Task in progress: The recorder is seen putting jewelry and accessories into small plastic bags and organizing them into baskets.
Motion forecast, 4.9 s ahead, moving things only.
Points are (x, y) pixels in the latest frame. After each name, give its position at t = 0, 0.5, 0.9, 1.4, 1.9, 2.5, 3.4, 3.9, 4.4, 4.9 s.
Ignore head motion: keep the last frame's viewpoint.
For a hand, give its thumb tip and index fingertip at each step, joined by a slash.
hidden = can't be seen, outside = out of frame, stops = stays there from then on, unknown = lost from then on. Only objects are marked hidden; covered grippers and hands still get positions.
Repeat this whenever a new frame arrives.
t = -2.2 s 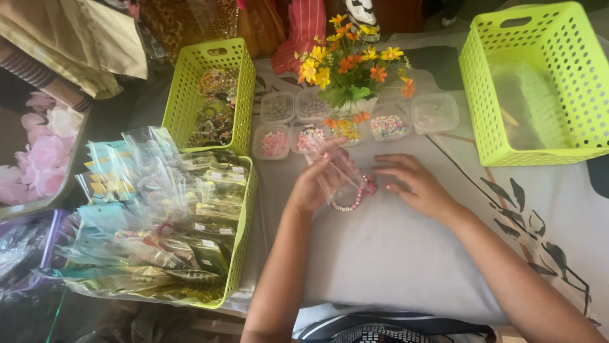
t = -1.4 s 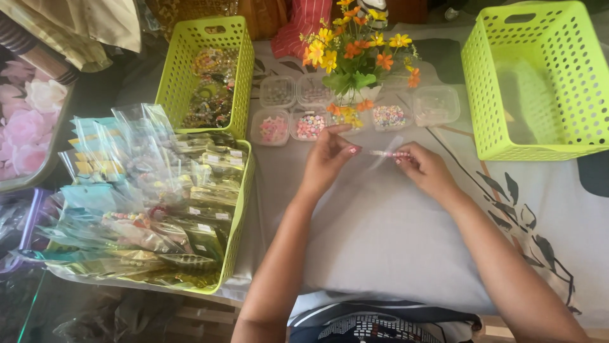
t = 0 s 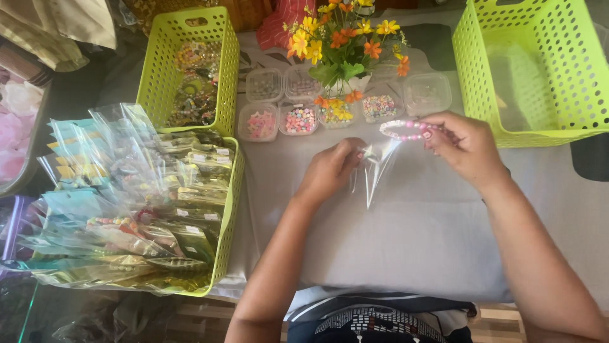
pink and white bead bracelet: (404, 130) (390, 149) (403, 148) (385, 167) (378, 168) (379, 170) (377, 174) (373, 183) (370, 180) (374, 189)
small clear plastic bag: (374, 170) (372, 176) (370, 180) (376, 185) (375, 184) (373, 188) (380, 183) (375, 187) (368, 179) (372, 187)
left hand: (360, 156)/(360, 145) (363, 166)/(363, 160) (369, 167)/(366, 161) (372, 171)/(370, 162) (370, 168)/(369, 161) (371, 171)/(370, 162) (373, 172)/(375, 165) (368, 167)/(373, 160) (372, 177)/(370, 148) (378, 179)/(380, 163)
right hand: (428, 134)/(422, 123) (408, 146)/(407, 140) (415, 147)/(422, 141) (390, 169)/(387, 153) (384, 167)/(378, 154) (389, 173)/(382, 159) (384, 159)/(391, 149) (392, 166)/(386, 157) (392, 168)/(382, 163) (387, 179)/(377, 168)

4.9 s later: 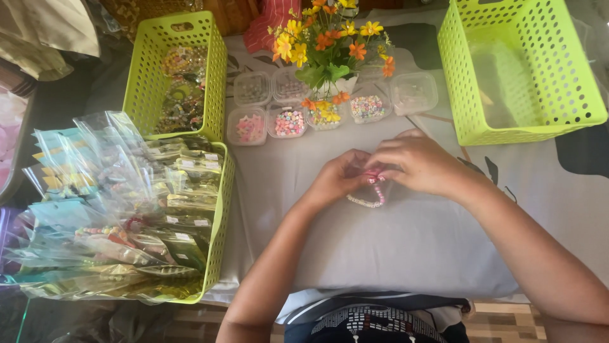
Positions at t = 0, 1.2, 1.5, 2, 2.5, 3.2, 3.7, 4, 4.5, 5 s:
pink and white bead bracelet: (368, 189) (358, 179) (355, 173) (355, 169) (354, 164) (355, 166) (294, 194) (167, 208) (109, 217) (106, 227)
small clear plastic bag: (366, 187) (361, 177) (356, 164) (358, 159) (357, 159) (356, 165) (296, 194) (172, 209) (115, 221) (111, 229)
left hand: (372, 178)/(374, 162) (366, 170)/(361, 154) (353, 159)/(347, 142) (347, 154)/(345, 146) (349, 157)/(348, 150) (346, 155)/(348, 147) (273, 182)/(277, 174) (139, 194)/(141, 183) (94, 204)/(91, 196) (88, 215)/(84, 208)
right hand: (381, 179)/(370, 168) (372, 159)/(363, 141) (360, 168)/(365, 117) (361, 165)/(372, 110) (360, 163)/(357, 148) (370, 153)/(363, 150) (365, 157)/(356, 162) (360, 163)/(350, 165) (358, 172)/(347, 171) (357, 174)/(347, 171)

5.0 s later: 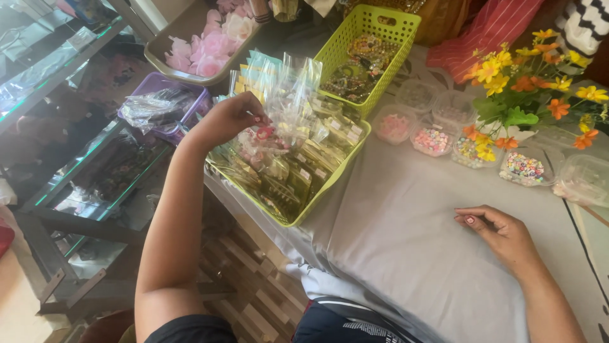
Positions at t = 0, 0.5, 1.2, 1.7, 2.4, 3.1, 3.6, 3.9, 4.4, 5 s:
pink and white bead bracelet: (264, 136) (272, 153) (255, 162) stops
small clear plastic bag: (264, 140) (272, 155) (253, 163) stops
small clear plastic bag: hidden hidden hidden hidden hidden outside outside (518, 206) (506, 199) (485, 229)
left hand: (259, 122)/(260, 116) (269, 142)/(272, 134) (404, 193)/(415, 171) (473, 208)/(475, 201) (477, 214)/(484, 209) (477, 213)/(484, 209) (496, 233)/(511, 205) (490, 203)/(493, 199) (469, 174)/(479, 185) (486, 215)/(511, 215)
right hand: (469, 220)/(459, 212) (469, 222)/(459, 214) (461, 220)/(454, 213) (506, 199)/(496, 194) outside outside outside (557, 200)/(568, 200) (536, 209)/(548, 197) (508, 217)/(519, 200)

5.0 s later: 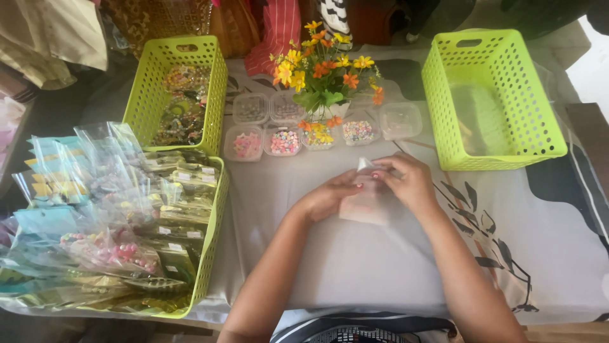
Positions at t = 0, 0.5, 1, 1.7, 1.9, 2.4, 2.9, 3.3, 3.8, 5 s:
small clear plastic bag: (366, 195) (364, 199) (362, 199) (360, 200) (366, 201) (370, 207) (387, 194) (399, 196) (400, 197) (367, 197)
multicolored bead bracelet: hidden hidden hidden hidden hidden hidden hidden hidden (160, 117) (400, 172)
left hand: (361, 185)/(377, 174) (362, 190)/(374, 166) (356, 192)/(373, 175) (349, 184)/(362, 165) (367, 195)/(372, 170) (367, 193)/(365, 173) (370, 203)/(377, 183) (386, 203)/(388, 181) (387, 208)/(390, 185) (360, 190)/(363, 167)
right hand: (375, 176)/(375, 160) (375, 178)/(377, 174) (374, 186)/(366, 176) (375, 187)/(368, 178) (380, 181)/(375, 173) (296, 172)/(287, 163) (193, 162)/(181, 149) (179, 128)/(171, 126) (165, 113)/(164, 108) (410, 168)/(403, 153)

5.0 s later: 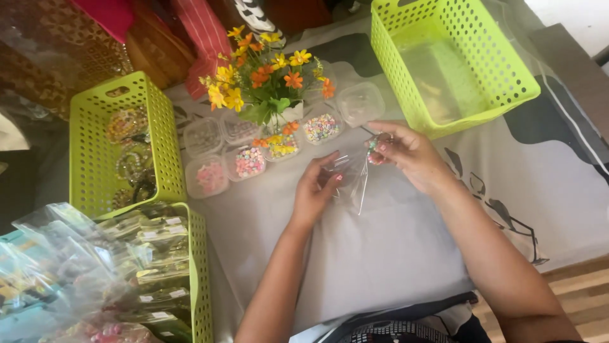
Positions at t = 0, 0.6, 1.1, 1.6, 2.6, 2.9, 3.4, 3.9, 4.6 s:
small clear plastic bag: (350, 183) (354, 186) (370, 205) (364, 202) (353, 197) (344, 181) (357, 173) (359, 172) (361, 180)
multicolored bead bracelet: (374, 148) (370, 161) (362, 177) (356, 181) (352, 194) (344, 193) (355, 184) (353, 181) (364, 192)
left hand: (341, 178)/(336, 154) (347, 183)/(342, 154) (363, 200)/(355, 175) (358, 189)/(349, 174) (343, 178)/(342, 170) (337, 174)/(335, 162) (344, 182)/(342, 172) (349, 185)/(345, 174) (352, 191)/(351, 180)
right hand: (383, 141)/(371, 126) (369, 165)/(371, 155) (368, 179)/(370, 168) (360, 186)/(362, 175) (362, 175)/(353, 152) (356, 187)/(349, 150) (363, 179)/(359, 152) (362, 180)/(358, 156) (365, 177)/(364, 173)

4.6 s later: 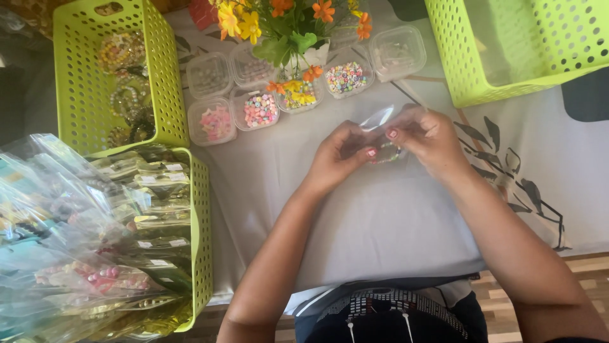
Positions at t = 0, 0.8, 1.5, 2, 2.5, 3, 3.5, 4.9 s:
small clear plastic bag: (383, 137) (379, 140) (362, 167) (369, 174) (374, 174) (371, 172) (384, 200) (413, 279)
multicolored bead bracelet: (384, 152) (377, 150) (362, 183) (370, 186) (372, 187) (374, 183) (382, 208) (419, 288)
left hand: (371, 149)/(371, 136) (363, 139)/(368, 132) (367, 143)/(364, 117) (367, 148)/(361, 141) (366, 148)/(366, 139) (363, 149)/(353, 135) (383, 183)/(374, 175) outside/(410, 228)
right hand: (389, 134)/(387, 128) (393, 124)/(395, 104) (374, 152)/(375, 126) (374, 144)/(383, 122) (369, 146)/(379, 127) (371, 147)/(375, 127) (379, 179)/(381, 165) (428, 269)/(445, 262)

